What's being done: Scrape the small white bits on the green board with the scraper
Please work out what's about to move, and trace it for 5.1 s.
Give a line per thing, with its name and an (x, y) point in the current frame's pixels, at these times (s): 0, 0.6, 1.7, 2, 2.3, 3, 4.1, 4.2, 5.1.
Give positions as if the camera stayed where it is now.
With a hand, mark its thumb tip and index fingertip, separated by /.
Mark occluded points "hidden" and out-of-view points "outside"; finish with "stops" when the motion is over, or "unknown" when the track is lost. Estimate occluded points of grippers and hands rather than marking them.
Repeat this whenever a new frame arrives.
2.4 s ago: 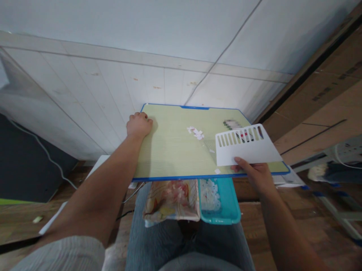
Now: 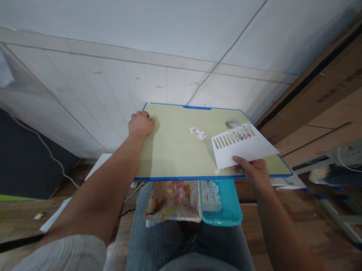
white slotted plastic scraper: (242, 148) (236, 148) (203, 122) (184, 123) (221, 119) (219, 120) (219, 134) (222, 134) (236, 147)
pile of small white bits: (198, 133) (198, 133) (181, 134) (185, 133) (189, 133) (189, 133) (191, 129) (192, 129) (198, 132)
left hand: (151, 119)/(150, 117) (150, 119)/(149, 117) (156, 116)/(156, 114) (153, 115)/(153, 113) (153, 116)/(154, 114) (158, 116)/(159, 115) stops
right hand: (231, 156)/(236, 167) (229, 158)/(235, 171) (197, 129)/(195, 135) (182, 131)/(181, 136) (209, 128)/(208, 134) (206, 128)/(206, 138) (207, 142)/(211, 151) (208, 143)/(212, 151) (221, 154)/(224, 162)

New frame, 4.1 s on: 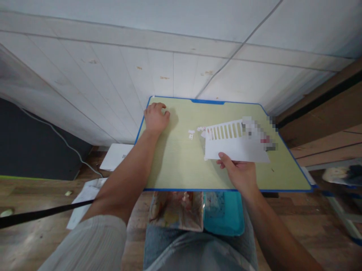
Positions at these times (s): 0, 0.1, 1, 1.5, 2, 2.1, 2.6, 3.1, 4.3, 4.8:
white slotted plastic scraper: (234, 143) (237, 144) (252, 160) (250, 162) (252, 162) (253, 162) (253, 163) (254, 164) stops
left hand: (165, 113)/(166, 109) (165, 113)/(166, 109) (164, 114)/(165, 110) (162, 115)/(163, 112) (161, 115)/(162, 111) (161, 114)/(162, 111) (162, 115)/(163, 111) (159, 113)/(160, 109) (167, 125)/(166, 120) (168, 126)/(164, 119)
right hand: (219, 152)/(222, 159) (220, 153)/(223, 161) (233, 167)/(235, 174) (233, 169)/(233, 172) (235, 168)/(235, 171) (235, 168)/(235, 171) (234, 170)/(236, 177) (240, 176)/(244, 189) (241, 171)/(242, 180) (242, 174)/(245, 182)

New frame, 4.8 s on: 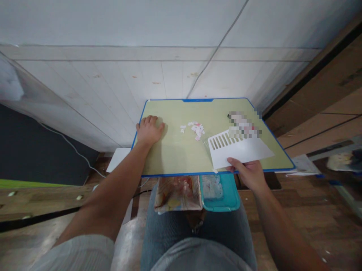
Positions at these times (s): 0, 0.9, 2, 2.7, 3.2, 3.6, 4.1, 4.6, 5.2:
white slotted plastic scraper: (237, 149) (201, 115) (234, 142) (233, 146) (224, 125) (236, 145) (194, 107) (205, 112) (209, 126)
right hand: (226, 158)/(230, 165) (192, 127)/(192, 134) (221, 152)/(220, 160) (225, 158)/(229, 165) (214, 139)/(215, 146) (229, 158)/(233, 167) (190, 120)/(189, 125) (196, 125)/(195, 129) (202, 141)/(204, 148)

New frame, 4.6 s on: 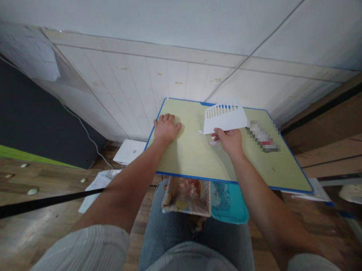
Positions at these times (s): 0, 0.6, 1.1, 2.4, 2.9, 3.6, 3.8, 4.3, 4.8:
white slotted plastic scraper: (225, 118) (228, 133) (250, 155) (223, 117) (217, 118) (209, 120) (209, 119) (212, 131) (242, 147)
pile of small white bits: (213, 141) (213, 141) (213, 141) (203, 136) (202, 138) (201, 141) (201, 140) (202, 138) (202, 137)
left hand: (179, 123)/(176, 118) (179, 123)/(176, 118) (179, 122)/(176, 118) (179, 123)/(176, 118) (179, 123)/(176, 118) (174, 120)/(174, 117) stops
right hand: (213, 129)/(211, 133) (219, 146)/(218, 153) (238, 169)/(242, 178) (213, 128)/(213, 133) (209, 129)/(209, 132) (202, 130)/(202, 135) (201, 129)/(200, 136) (204, 146)/(207, 150) (228, 157)/(230, 164)

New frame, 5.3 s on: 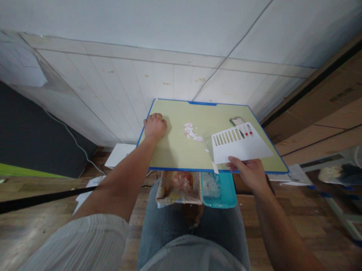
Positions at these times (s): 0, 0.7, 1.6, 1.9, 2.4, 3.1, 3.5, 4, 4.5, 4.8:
white slotted plastic scraper: (239, 145) (234, 140) (235, 144) (195, 121) (215, 119) (229, 126) (242, 134) (238, 148) (240, 147) (230, 131)
pile of small white bits: (191, 132) (191, 132) (191, 132) (195, 135) (201, 138) (200, 133) stops
left hand: (163, 120)/(163, 118) (163, 120)/(163, 119) (163, 121)/(164, 119) (162, 121)/(163, 119) (162, 121)/(163, 119) (165, 118)/(163, 116) (171, 114)/(169, 109) stops
right hand: (228, 158)/(231, 167) (222, 150)/(224, 160) (227, 154)/(232, 163) (192, 132)/(191, 135) (211, 126)/(211, 129) (220, 130)/(222, 135) (231, 137)/(233, 146) (231, 151)/(238, 160) (232, 149)/(237, 156) (220, 135)/(223, 142)

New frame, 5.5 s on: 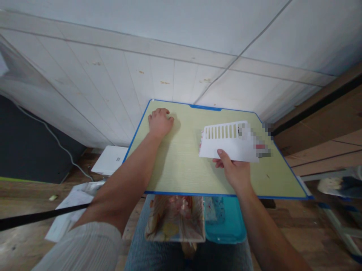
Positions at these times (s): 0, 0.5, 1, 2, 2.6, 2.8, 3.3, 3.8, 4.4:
white slotted plastic scraper: (228, 143) (233, 148) (237, 150) (240, 164) (241, 165) (242, 166) (241, 146) (242, 147) (232, 159)
right hand: (216, 148)/(218, 156) (220, 152)/(221, 160) (224, 156)/(227, 166) (234, 170)/(239, 177) (235, 172)/(241, 174) (237, 171)/(242, 172) (226, 150)/(230, 158) (229, 150)/(233, 155) (219, 164)/(222, 178)

